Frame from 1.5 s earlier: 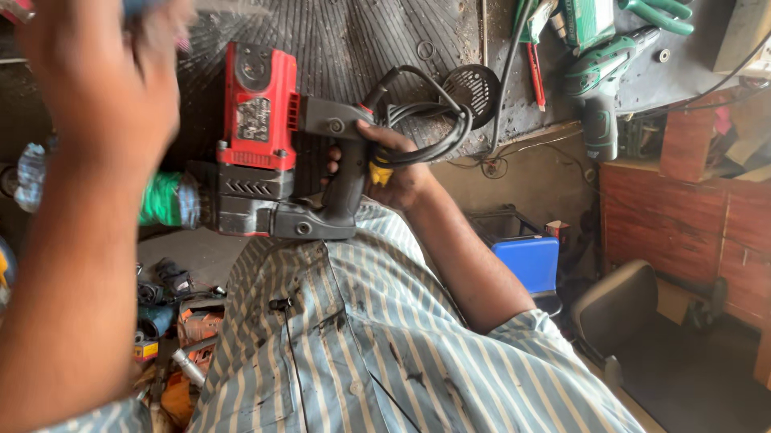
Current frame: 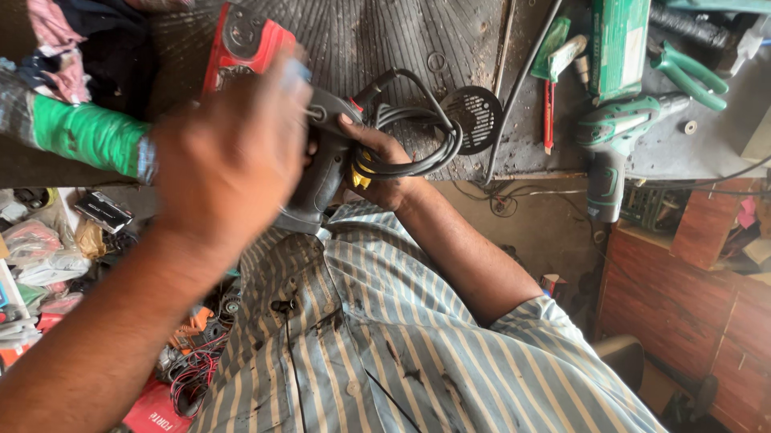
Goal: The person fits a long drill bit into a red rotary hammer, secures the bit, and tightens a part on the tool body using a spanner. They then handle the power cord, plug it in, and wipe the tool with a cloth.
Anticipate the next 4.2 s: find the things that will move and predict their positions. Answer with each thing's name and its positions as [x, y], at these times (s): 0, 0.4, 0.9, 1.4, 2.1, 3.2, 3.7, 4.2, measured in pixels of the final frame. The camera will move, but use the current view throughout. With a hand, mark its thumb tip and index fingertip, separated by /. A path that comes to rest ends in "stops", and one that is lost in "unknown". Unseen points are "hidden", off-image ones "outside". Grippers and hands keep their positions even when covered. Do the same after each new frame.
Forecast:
red and black rotary hammer with power cord: [235, 102] [235, 83] [217, 123] [213, 111] [271, 147] [266, 157] [259, 163] [256, 171]
blue-handled screwdriver: [295, 72] [295, 69] [316, 93] [339, 119] [265, 86] [303, 76] [272, 72] [276, 84]
left hand: [311, 87]/[304, 52] [302, 89]/[283, 84] [370, 114]/[325, 77] [365, 173]/[348, 163] [319, 123]/[267, 37] [265, 123]/[292, 86] [290, 121]/[239, 121] [310, 118]/[272, 85]
right hand: [350, 121]/[318, 140] [349, 116]/[316, 134] [347, 126]/[319, 128] [346, 128]/[315, 134] [336, 112]/[305, 127] [338, 101]/[304, 123] [339, 101]/[303, 118] [340, 99]/[306, 124]

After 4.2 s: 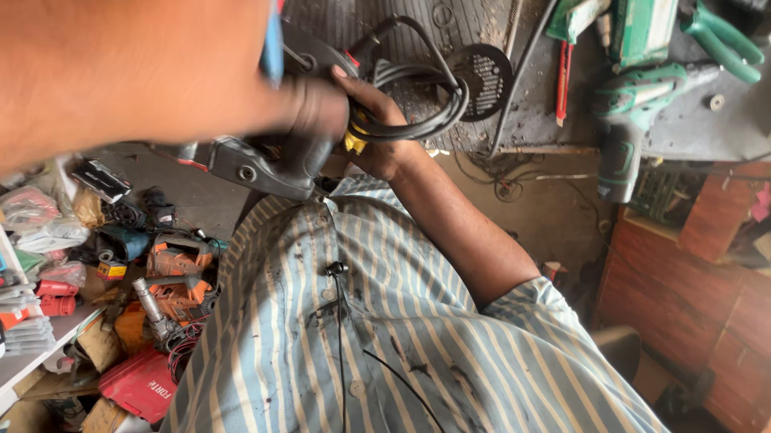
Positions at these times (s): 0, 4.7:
red and black rotary hammer with power cord: [253, 142] [222, 76]
left hand: [309, 84]/[269, 47] outside
right hand: [342, 68]/[306, 94] [517, 90]/[556, 66]

